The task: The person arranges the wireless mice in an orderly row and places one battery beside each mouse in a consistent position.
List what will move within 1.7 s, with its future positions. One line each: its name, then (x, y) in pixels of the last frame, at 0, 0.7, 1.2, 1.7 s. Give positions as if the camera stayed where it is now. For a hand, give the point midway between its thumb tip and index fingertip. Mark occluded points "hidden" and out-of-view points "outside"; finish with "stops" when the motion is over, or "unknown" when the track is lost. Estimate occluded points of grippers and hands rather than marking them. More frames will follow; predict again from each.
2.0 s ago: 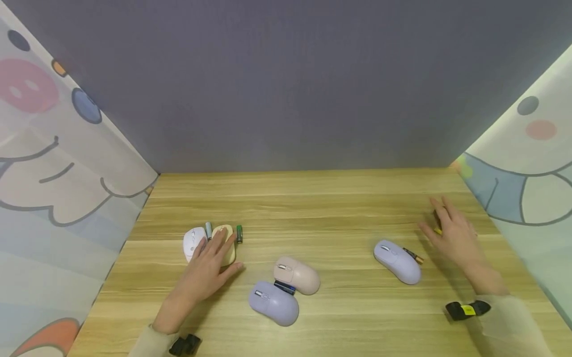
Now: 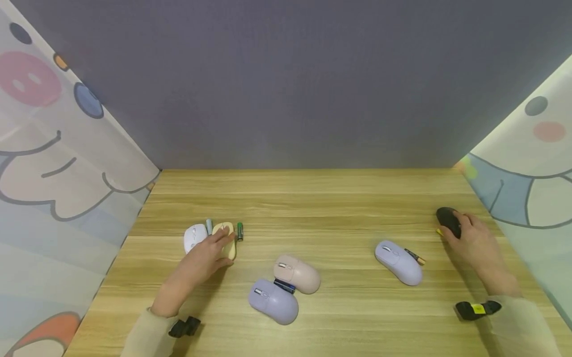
black wireless mouse: (453, 223) (453, 222) (449, 217) (431, 205)
right hand: (458, 222) (457, 220) (454, 215) (435, 204)

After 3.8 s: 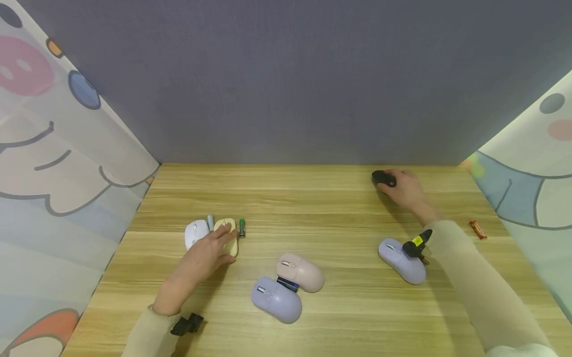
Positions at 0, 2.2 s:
black wireless mouse: (385, 179) (363, 177)
right hand: (387, 178) (365, 175)

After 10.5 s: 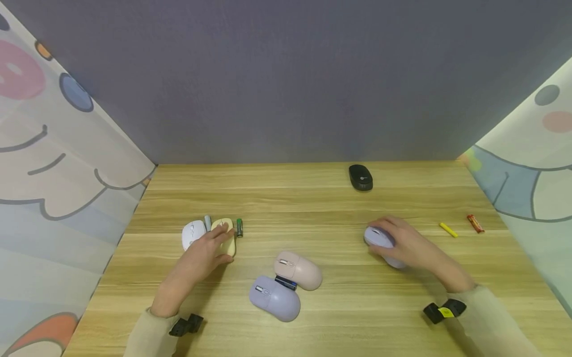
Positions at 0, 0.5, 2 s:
lavender wireless mouse: (385, 246) (373, 233) (339, 199)
right hand: (372, 241) (362, 227) (332, 187)

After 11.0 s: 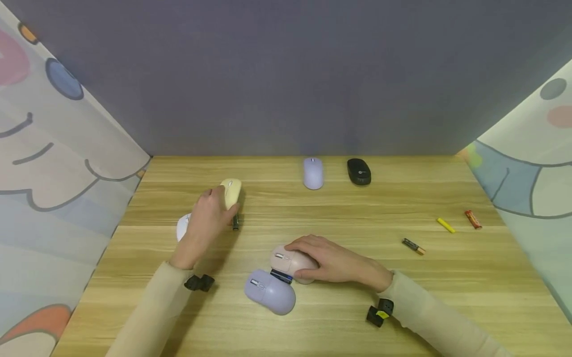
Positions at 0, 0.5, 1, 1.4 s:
pale yellow wireless mouse: (230, 194) (241, 182) (248, 176) (249, 173)
left hand: (225, 200) (238, 185) (244, 178) (245, 177)

